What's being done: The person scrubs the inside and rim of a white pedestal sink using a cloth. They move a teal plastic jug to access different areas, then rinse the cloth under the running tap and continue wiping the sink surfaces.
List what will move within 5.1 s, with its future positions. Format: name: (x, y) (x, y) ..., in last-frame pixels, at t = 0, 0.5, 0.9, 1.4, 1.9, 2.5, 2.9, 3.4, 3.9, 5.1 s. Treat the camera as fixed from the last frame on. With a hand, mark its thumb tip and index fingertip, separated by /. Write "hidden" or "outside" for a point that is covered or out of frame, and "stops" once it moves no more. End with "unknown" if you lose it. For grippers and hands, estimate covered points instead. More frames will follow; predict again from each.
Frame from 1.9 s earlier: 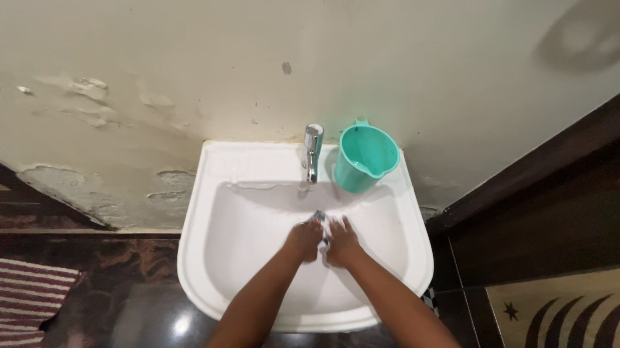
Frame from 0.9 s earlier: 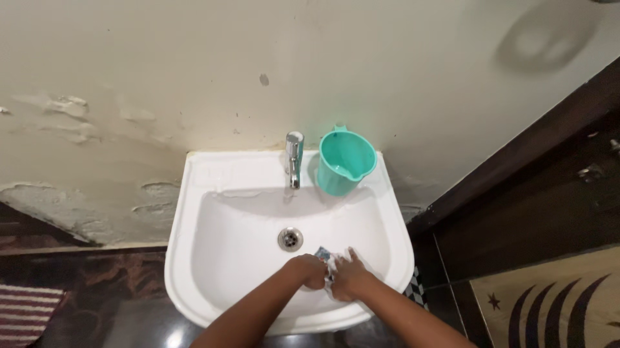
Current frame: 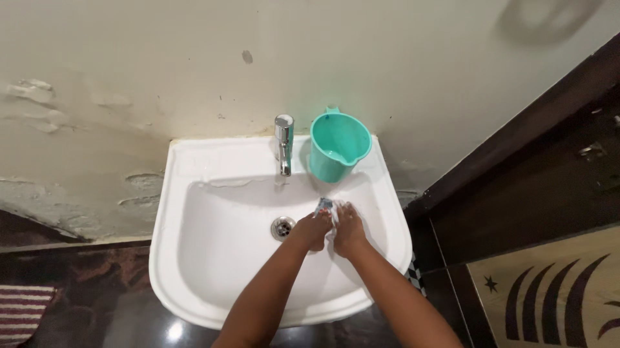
soapy blue-green scrubbing cloth: (327, 211) (342, 231) (337, 246) (343, 205) (357, 197) (347, 203) (328, 247) (315, 236) (312, 214) (309, 214)
left hand: (316, 247)/(331, 229) (328, 259)/(347, 243) (316, 273)/(338, 254) (331, 239)/(346, 222) (342, 233)/(362, 210) (329, 236)/(347, 216) (305, 270)/(321, 257) (297, 263)/(304, 256) (297, 249)/(309, 223) (294, 246)/(305, 219)
right hand: (332, 235)/(334, 212) (348, 256)/(351, 236) (340, 268)/(344, 251) (351, 232)/(351, 213) (369, 224)/(363, 199) (352, 235)/(354, 214) (328, 278)/(334, 261) (317, 266)/(323, 251) (318, 250)/(318, 227) (315, 250)/(313, 226)

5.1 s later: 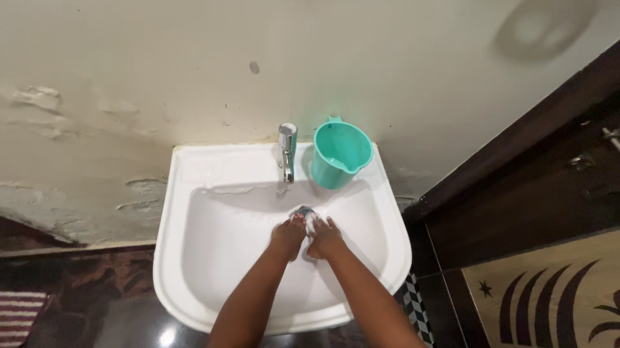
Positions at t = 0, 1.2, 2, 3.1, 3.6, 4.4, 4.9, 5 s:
soapy blue-green scrubbing cloth: (306, 217) (273, 241) (265, 222) (245, 245) (235, 250) (231, 239) (241, 216) (237, 229)
left hand: (291, 249)/(302, 222) (261, 267)/(267, 248) (261, 237)/(265, 220) (248, 268)/(247, 262) (245, 269)/(243, 268) (235, 261)/(235, 257) (212, 246)/(216, 227) (209, 238)/(216, 220)
right hand: (312, 253)/(310, 229) (275, 276)/(278, 254) (267, 249)/(270, 229) (258, 274)/(255, 258) (254, 281)/(250, 268) (252, 271)/(241, 251) (238, 246)/(232, 220) (232, 260)/(226, 238)

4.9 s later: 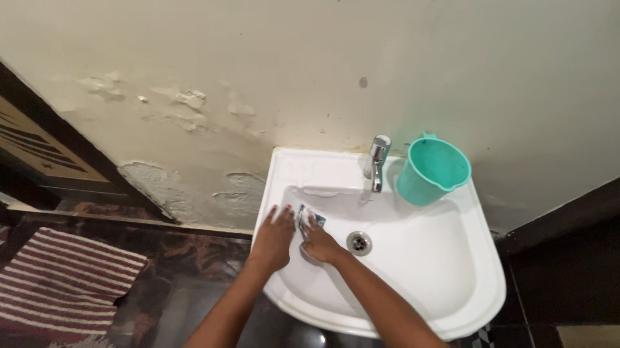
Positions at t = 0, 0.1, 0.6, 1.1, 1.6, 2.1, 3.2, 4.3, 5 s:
soapy blue-green scrubbing cloth: (310, 219) (304, 231) (295, 204) (362, 221) (388, 214) (350, 199) (361, 230) (353, 198) (322, 197)
left hand: (284, 242)/(289, 226) (284, 235)/(292, 220) (280, 227)/(282, 210) (283, 230)/(286, 202) (341, 222)/(320, 201) (321, 204)/(319, 200) (324, 199)/(320, 203) (293, 193)/(296, 194) (293, 192)/(288, 182)
right hand: (303, 248)/(301, 222) (296, 260)/(292, 238) (286, 225)/(288, 206) (374, 240)/(370, 225) (390, 239)/(392, 215) (350, 223)/(351, 198) (359, 252)/(360, 230) (352, 224)/(355, 203) (324, 223)/(323, 202)

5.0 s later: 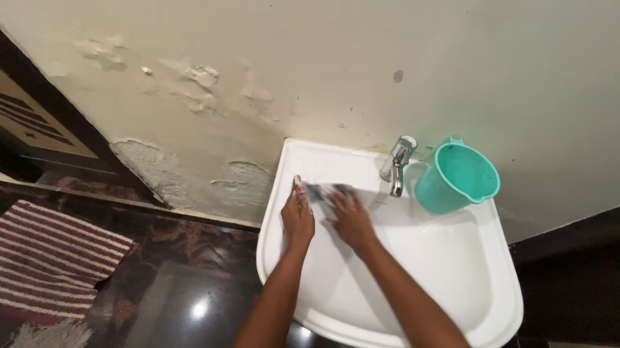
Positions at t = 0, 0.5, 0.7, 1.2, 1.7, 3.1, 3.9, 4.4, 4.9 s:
soapy blue-green scrubbing cloth: (327, 192) (348, 185) (309, 169) (340, 166) (296, 179) (295, 172) (291, 187) (329, 167) (288, 173)
left hand: (301, 186)/(296, 175) (307, 184)/(300, 173) (307, 185)/(302, 173) (311, 184)/(303, 172) (286, 206)/(288, 187) (281, 204)/(283, 182) (284, 205)/(279, 179) (279, 207)/(282, 179) (281, 195)/(280, 183)
right hand: (328, 220)/(329, 197) (344, 200)/(352, 179) (311, 187)/(310, 169) (336, 176)/(339, 162) (294, 201)/(294, 181) (289, 188)/(291, 172) (291, 210)/(289, 190) (323, 177)/(331, 166) (286, 185)/(290, 172)

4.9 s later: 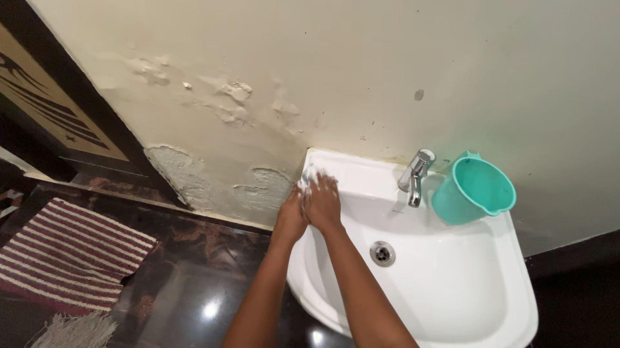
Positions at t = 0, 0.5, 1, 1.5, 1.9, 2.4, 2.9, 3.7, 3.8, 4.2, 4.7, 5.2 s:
soapy blue-green scrubbing cloth: (310, 178) (303, 204) (307, 227) (305, 211) (310, 185) (308, 209) (308, 235) (302, 192) (310, 170) (315, 221) (324, 208) (317, 248)
left hand: (303, 199)/(302, 187) (296, 215)/(292, 197) (294, 214)/(289, 194) (293, 215)/(293, 199) (293, 215)/(294, 201) (292, 215)/(294, 202) (294, 213)/(296, 204) (297, 211)/(284, 191) (297, 211)/(286, 193) (304, 226)/(301, 201) (309, 227)/(312, 198) (308, 234)/(311, 210)
right hand: (307, 189)/(311, 177) (301, 219)/(304, 202) (303, 249)/(303, 226) (302, 233)/(302, 210) (304, 200)/(309, 183) (303, 227)/(305, 206) (302, 259)/(303, 235) (303, 208)/(303, 194) (307, 185)/(311, 171) (308, 238)/(311, 217) (316, 227)/(323, 210) (312, 259)/(314, 242)

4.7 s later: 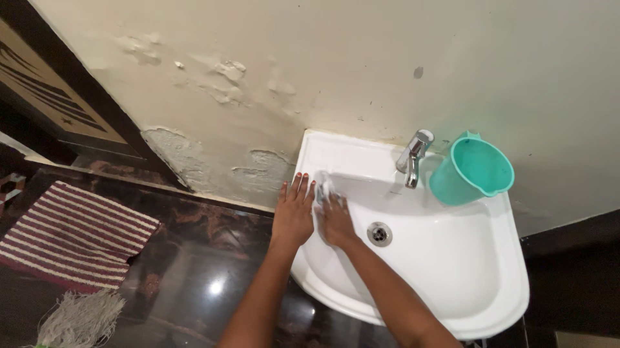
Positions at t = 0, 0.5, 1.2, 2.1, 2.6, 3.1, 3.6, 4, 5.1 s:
soapy blue-green scrubbing cloth: (325, 191) (317, 231) (337, 244) (406, 247) (414, 261) (401, 262) (436, 273) (410, 228) (377, 190)
left hand: (310, 210)/(312, 181) (309, 216)/(311, 193) (317, 236)/(316, 208) (368, 282)/(361, 255) (369, 252)/(365, 226) (374, 248)/(372, 223) (380, 249)/(381, 222) (372, 235)/(369, 207) (336, 189)/(323, 182)
right hand: (317, 211)/(324, 194) (313, 242)/(315, 225) (335, 261)/(338, 241) (399, 265)/(399, 242) (410, 281)/(407, 254) (398, 279)/(396, 256) (430, 292)/(434, 269) (410, 247)/(414, 226) (381, 220)/(380, 198)

